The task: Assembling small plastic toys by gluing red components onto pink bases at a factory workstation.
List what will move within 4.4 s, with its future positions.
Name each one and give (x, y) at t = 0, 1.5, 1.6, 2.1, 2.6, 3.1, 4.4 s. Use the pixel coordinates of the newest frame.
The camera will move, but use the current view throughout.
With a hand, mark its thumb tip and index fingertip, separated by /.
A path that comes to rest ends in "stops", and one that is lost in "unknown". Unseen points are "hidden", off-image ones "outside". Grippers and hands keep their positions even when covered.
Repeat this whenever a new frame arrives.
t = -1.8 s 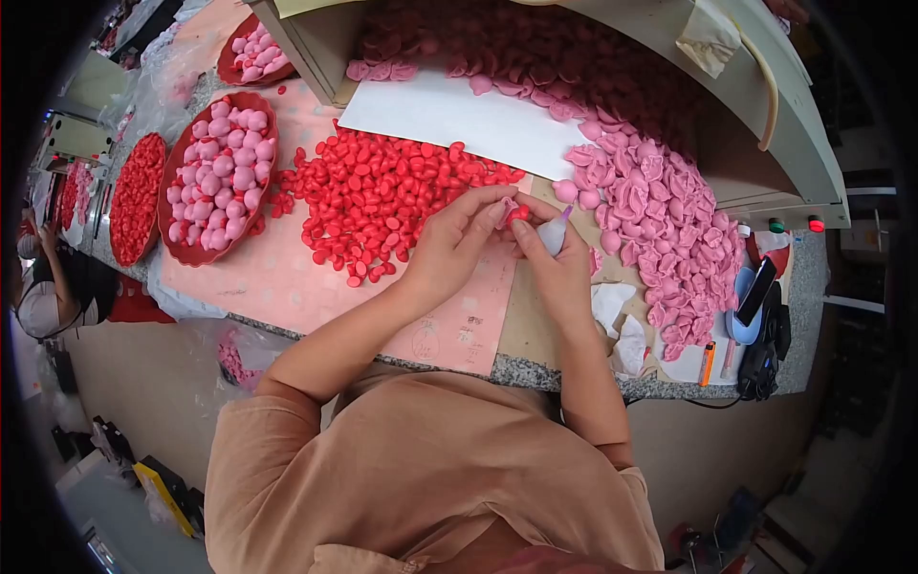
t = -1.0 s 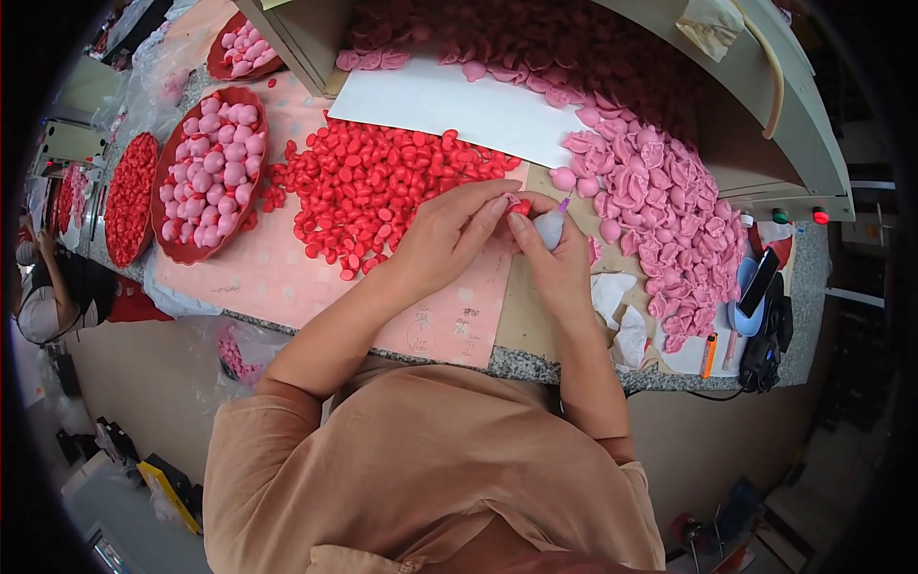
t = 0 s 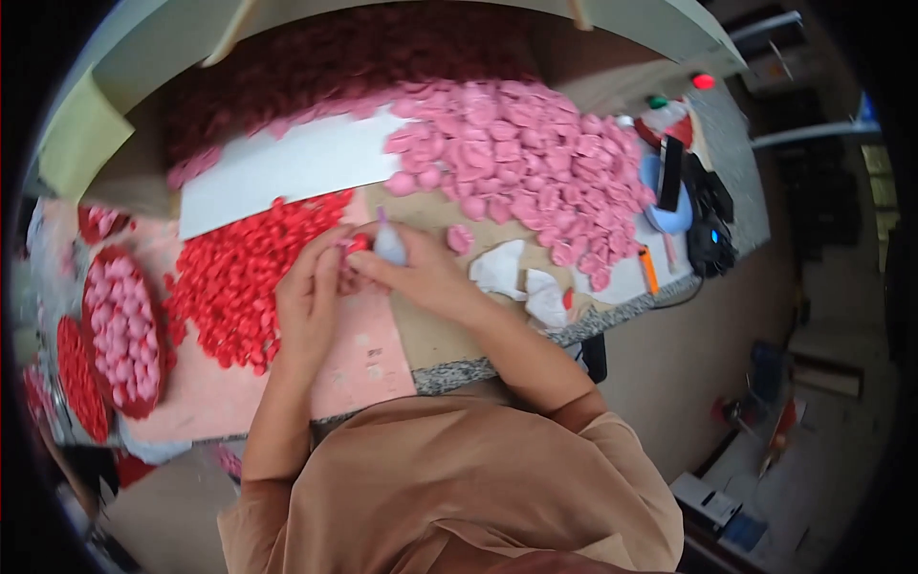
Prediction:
translucent glue bottle with purple nozzle: (389, 243) (397, 259) (396, 261) (409, 223) (456, 203) (435, 228) (429, 235)
pink toy shell with red piece attached: (354, 244) (359, 244) (356, 245) (319, 245) (345, 238) (355, 243) (356, 246)
left hand: (332, 253)/(344, 230) (359, 264)/(346, 215) (360, 266)/(347, 214) (274, 239)/(315, 207) (315, 236)/(350, 213) (323, 239)/(357, 221) (327, 240)/(360, 222)
right hand: (358, 260)/(349, 243) (377, 234)/(362, 249) (376, 234)/(358, 253) (390, 239)/(392, 216) (464, 202)/(454, 196) (424, 235)/(438, 210) (409, 247)/(428, 216)

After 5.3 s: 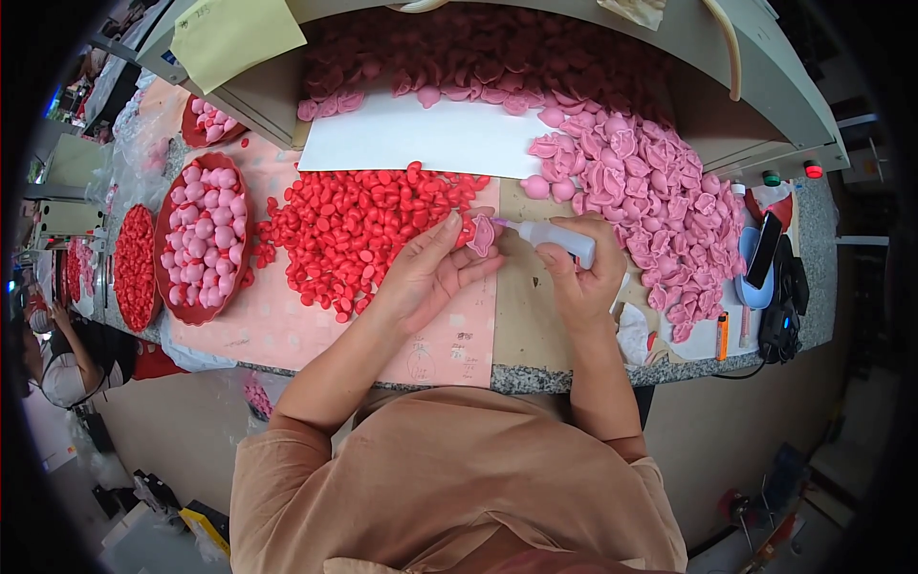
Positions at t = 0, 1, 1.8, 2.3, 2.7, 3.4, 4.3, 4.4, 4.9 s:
pink toy shell with red piece attached: (478, 232) (476, 229) (471, 217) (466, 210) (467, 211) (473, 214) (482, 223) (481, 221) (473, 210)
left hand: (450, 217)/(484, 215) (450, 217)/(484, 209) (449, 217)/(468, 190) (444, 215)/(462, 186) (445, 214)/(462, 187) (449, 216)/(470, 192) (455, 226)/(479, 197) (455, 224)/(478, 195) (448, 218)/(467, 189)

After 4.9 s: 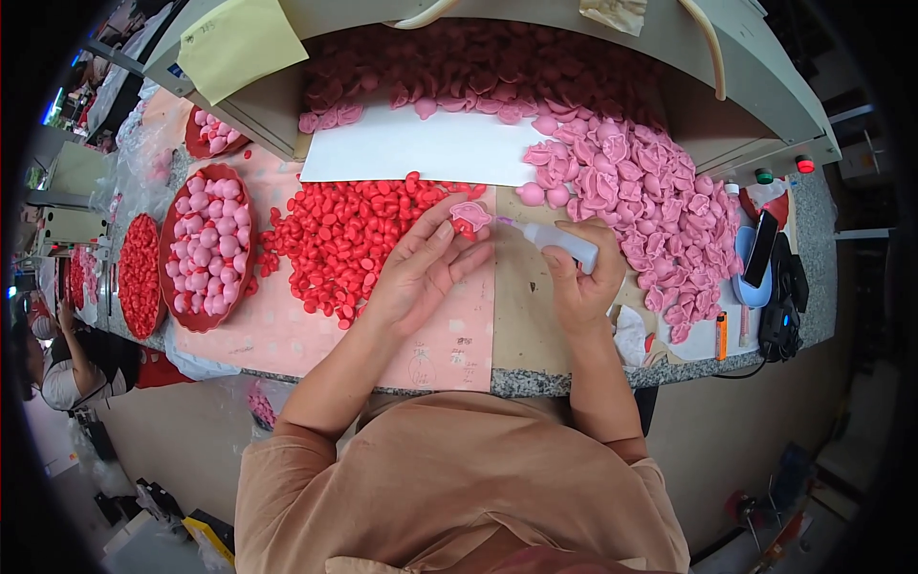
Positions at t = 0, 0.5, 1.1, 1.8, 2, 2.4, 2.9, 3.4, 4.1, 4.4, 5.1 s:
translucent glue bottle with purple nozzle: (561, 244) (556, 242) (573, 227) (538, 257) stops
pink toy shell with red piece attached: (469, 218) (464, 214) (441, 201) (420, 196) (419, 197) (432, 197) (414, 192) (410, 188) (409, 187) (417, 187) (424, 197)
orange lighter: (721, 336) (721, 336) (721, 336) (721, 336) (721, 336) (702, 307) (595, 252) (592, 254) (590, 255) (638, 243) (714, 325)
left hand: (445, 226)/(463, 197) (442, 221)/(461, 193) (421, 211)/(438, 182) (395, 211)/(412, 178) (387, 206)/(418, 186) (400, 200)/(427, 196) (382, 192)/(411, 192) (376, 193)/(407, 185) (374, 192)/(407, 179) (378, 191)/(414, 179) (392, 195)/(432, 179)
right hand: (539, 248)/(561, 228) (540, 244)/(559, 229) (565, 240)/(577, 220) (570, 278)/(590, 251) (722, 320)/(731, 312) (713, 303)/(708, 290) (597, 236)/(616, 219) (593, 236)/(616, 214) (591, 236)/(614, 212) (646, 244)/(659, 226) (713, 306)/(719, 302)

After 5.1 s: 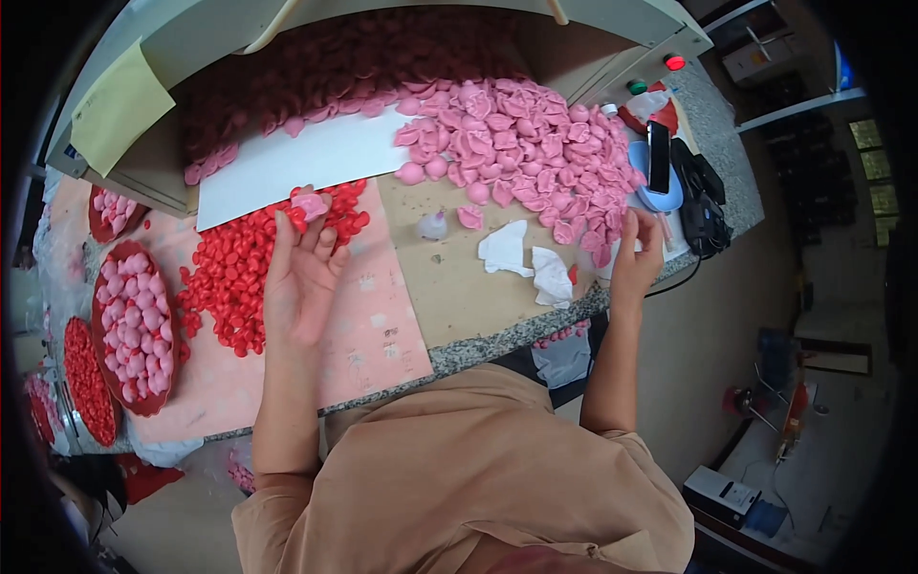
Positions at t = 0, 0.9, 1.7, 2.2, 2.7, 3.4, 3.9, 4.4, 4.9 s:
translucent glue bottle with purple nozzle: (432, 227) (426, 198) (457, 260) (451, 186) (421, 207) stops
pink toy shell with red piece attached: (308, 208) (325, 216) (335, 226) (352, 223) (345, 217) (344, 218) stops
left hand: (278, 215)/(312, 190) (289, 223)/(327, 203) (299, 228)/(338, 201) (324, 225)/(351, 202) (318, 223)/(346, 200) (317, 221)/(345, 200) (315, 222)/(343, 203) (310, 222)/(341, 202) (307, 219)/(340, 202)
right hand: (626, 221)/(631, 216) (438, 191)/(408, 172) (493, 237)/(430, 253) (461, 173)/(446, 174) (413, 214)/(426, 192) stops

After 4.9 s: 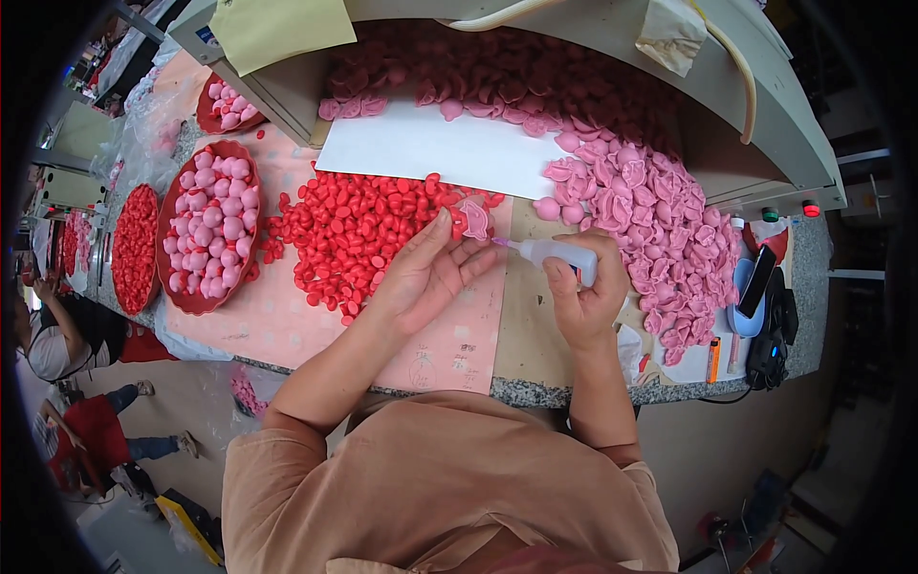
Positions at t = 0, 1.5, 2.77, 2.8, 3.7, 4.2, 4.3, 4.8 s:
translucent glue bottle with purple nozzle: (558, 257) (562, 251) (563, 256) (563, 256) (557, 255) (555, 253) (558, 253) (569, 242)
pink toy shell with red piece attached: (469, 220) (473, 226) (481, 235) stops
left hand: (439, 210)/(475, 207) (446, 214)/(481, 203) (456, 218)/(489, 219) stops
right hand: (540, 259)/(561, 245) (556, 250)/(570, 241) (557, 255)/(568, 241) (557, 254)/(569, 241) (552, 254)/(562, 243) (545, 255)/(559, 241) (549, 253)/(565, 240) (566, 239)/(572, 231)

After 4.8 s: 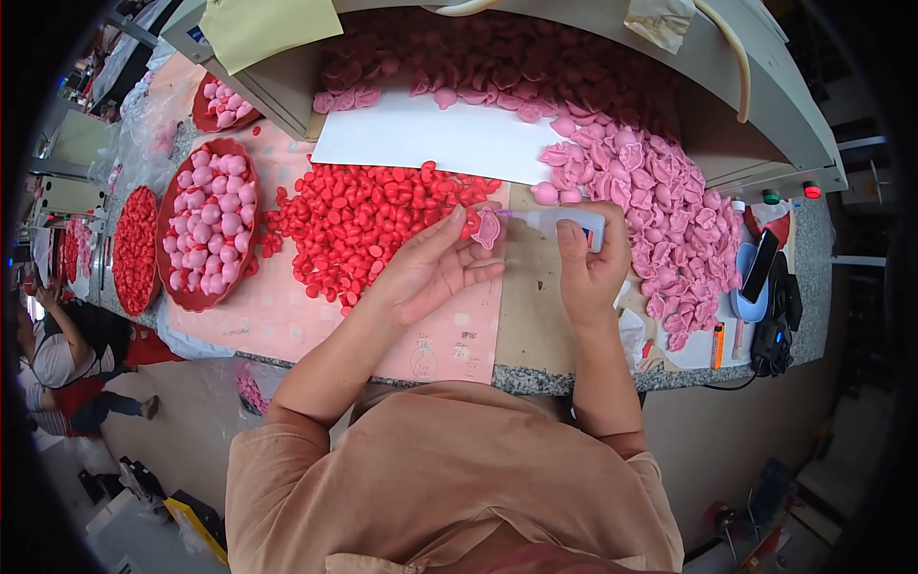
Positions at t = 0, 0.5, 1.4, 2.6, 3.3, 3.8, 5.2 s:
translucent glue bottle with purple nozzle: (567, 225) (562, 226) (562, 227) (558, 233) (555, 232) (657, 234) (591, 281)
pink toy shell with red piece attached: (482, 227) (482, 226) (483, 226) (482, 225) (483, 226) (477, 226) (506, 240)
right hand: (563, 222)/(570, 215) (551, 225)/(565, 217) (559, 225)/(565, 216) (554, 235)/(564, 222) (547, 234)/(560, 219) (649, 239)/(661, 229) (572, 276)/(576, 248)

